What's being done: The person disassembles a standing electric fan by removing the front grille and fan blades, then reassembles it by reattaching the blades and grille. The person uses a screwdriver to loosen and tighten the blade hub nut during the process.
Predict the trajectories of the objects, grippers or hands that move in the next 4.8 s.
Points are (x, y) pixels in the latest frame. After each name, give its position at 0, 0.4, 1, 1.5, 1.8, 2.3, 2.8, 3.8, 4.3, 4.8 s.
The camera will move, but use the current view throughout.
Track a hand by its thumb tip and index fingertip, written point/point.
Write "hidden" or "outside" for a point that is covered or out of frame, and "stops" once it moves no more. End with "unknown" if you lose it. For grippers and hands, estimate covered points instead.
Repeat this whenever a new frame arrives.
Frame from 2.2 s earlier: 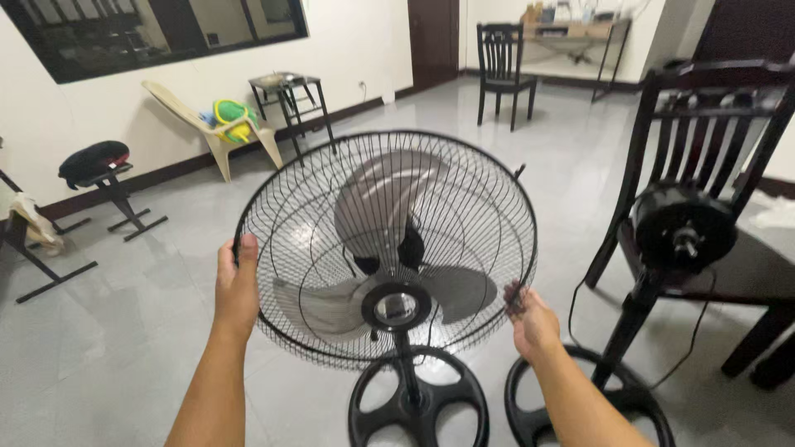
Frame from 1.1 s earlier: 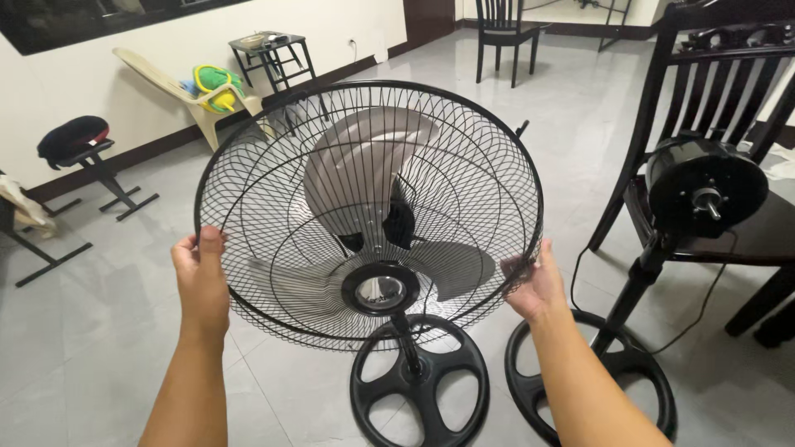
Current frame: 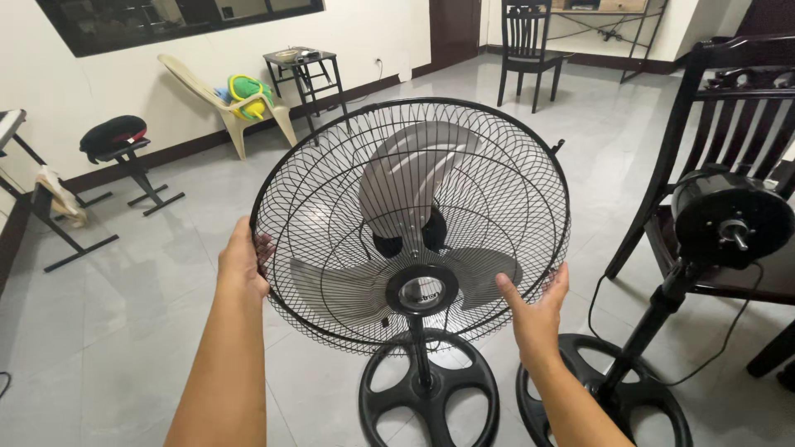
left hand: (248, 218)/(260, 231) (224, 227)/(249, 234) (246, 243)/(262, 238) (329, 343)/(360, 338) (350, 354)/(356, 345) (359, 357)/(364, 353) (301, 343)/(302, 324) (307, 324)/(322, 325) (277, 311)/(291, 306) (295, 297)/(279, 294)
right hand: (498, 279)/(565, 264) (501, 277)/(566, 266) (501, 279)/(562, 268) (502, 278)/(559, 266) (504, 279)/(560, 266) (525, 306)/(524, 304) (539, 308)/(515, 314) (540, 297)/(517, 308) (545, 301)/(529, 307) (537, 303)/(527, 310)

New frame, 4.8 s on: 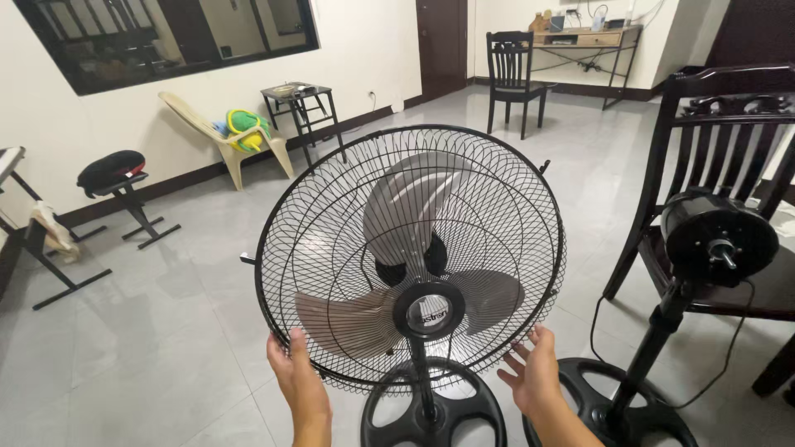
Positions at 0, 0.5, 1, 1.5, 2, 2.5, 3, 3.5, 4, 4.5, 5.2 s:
black wire front fan grille: (414, 263) (413, 263) (414, 265) (411, 261) (411, 265) (394, 249) (403, 257) (404, 245) (401, 246) (411, 247) (423, 255)
left hand: (292, 332)/(275, 329) (268, 335)/(283, 336) (260, 331)/(276, 330) (265, 332)/(276, 333) (281, 329)/(273, 328) (267, 336)/(265, 334) (346, 381)/(380, 368) (424, 356)/(434, 349) (433, 354)/(441, 354) (295, 373)/(296, 359) (305, 326)/(282, 323)
right hand: (540, 326)/(530, 332) (553, 319)/(534, 329) (552, 296)/(538, 299) (548, 298)/(534, 295) (569, 284)/(580, 274) (531, 157)/(550, 149) (539, 260)/(535, 259) (534, 261)/(528, 262) (536, 263)/(529, 268) (545, 290)/(526, 283) (570, 302)/(545, 307)

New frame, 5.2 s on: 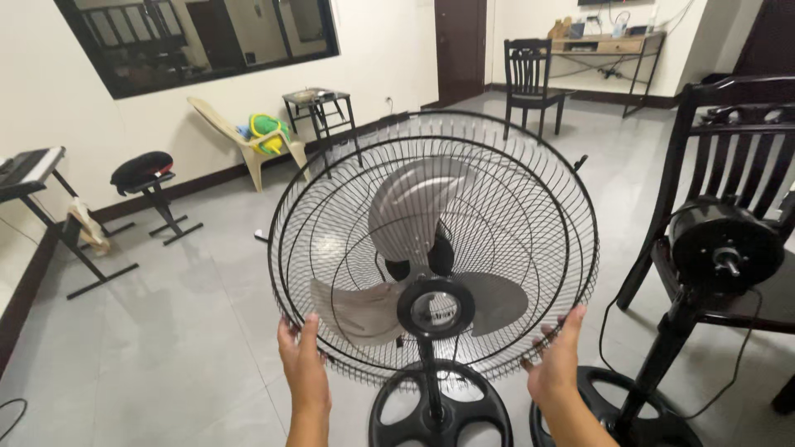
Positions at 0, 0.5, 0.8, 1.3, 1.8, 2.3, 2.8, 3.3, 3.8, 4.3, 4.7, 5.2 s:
black wire front fan grille: (434, 253) (474, 205) (652, 277) outside hidden hidden outside outside outside outside hidden hidden
screwdriver with black and orange handle: hidden hidden hidden hidden outside outside outside outside outside outside (790, 102) (518, 203)
left hand: (311, 318)/(290, 314) (325, 335)/(305, 312) (346, 323)/(397, 305) (531, 315)/(527, 270) outside outside outside outside outside (650, 362)/(645, 343) (438, 345)/(440, 333) (414, 316)/(379, 292)
right hand: (585, 309)/(558, 314) (731, 232)/(646, 241) outside unknown

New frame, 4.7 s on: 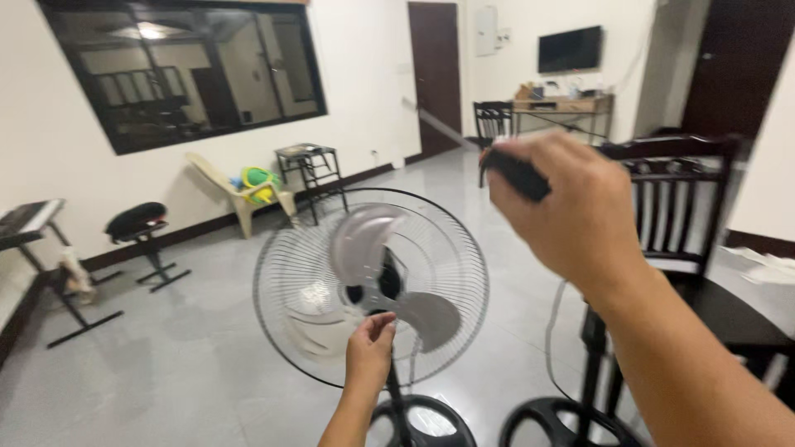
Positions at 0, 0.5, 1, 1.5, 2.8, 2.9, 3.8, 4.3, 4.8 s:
silver three-blade fan propeller: (374, 299) (372, 297) (369, 291) (363, 287) (369, 307) (366, 311) (362, 319) (360, 322) (363, 327)
screwdriver with black and orange handle: (491, 159) (418, 213) (387, 239) hidden (368, 270) (366, 273) (358, 284) hidden hidden
left hand: (391, 324)/(393, 317) (379, 312)/(352, 297) (372, 294)/(377, 275) (370, 295)/(368, 281) (378, 330)/(372, 321) (375, 333)/(370, 324) (372, 342)/(369, 334) (371, 343)/(368, 337) (375, 348)/(371, 343)
right hand: (489, 170)/(497, 142) (413, 225)/(412, 207) (405, 238)/(393, 233) (390, 244)/(391, 242) (371, 253)/(364, 246) (374, 258)/(369, 252) (362, 264)/(357, 264) (366, 261)/(370, 254) (361, 277)/(362, 270)

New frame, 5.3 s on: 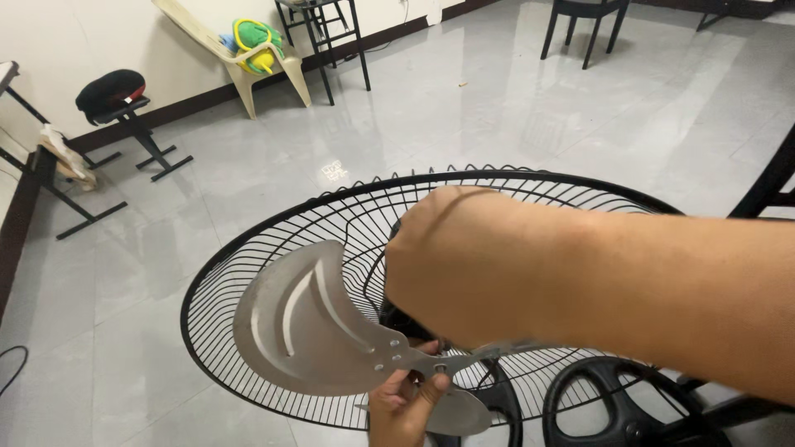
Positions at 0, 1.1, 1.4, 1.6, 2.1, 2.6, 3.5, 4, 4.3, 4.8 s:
silver three-blade fan propeller: (440, 368) (420, 376) (427, 370) (434, 368) (439, 361) (439, 359) (439, 341) (451, 358) (461, 359) (515, 293)
screwdriver with black and orange handle: hidden hidden hidden hidden hidden hidden (464, 311) (696, 241) outside hidden
left hand: (445, 379)/(434, 352) (437, 380)/(433, 359) (439, 380)/(434, 354) (440, 380)/(432, 352) (442, 377)/(437, 355) (444, 370)/(439, 352) (443, 352)/(440, 331) (455, 364)/(454, 339) (464, 374)/(460, 340) (522, 311)/(518, 283)
right hand: (460, 319)/(476, 300) (479, 352)/(465, 327) (450, 337)/(408, 304) (482, 335)/(488, 318) (476, 321)/(476, 307) (459, 329)/(440, 302) (508, 293)/(477, 247) (698, 298)/(706, 215) outside outside

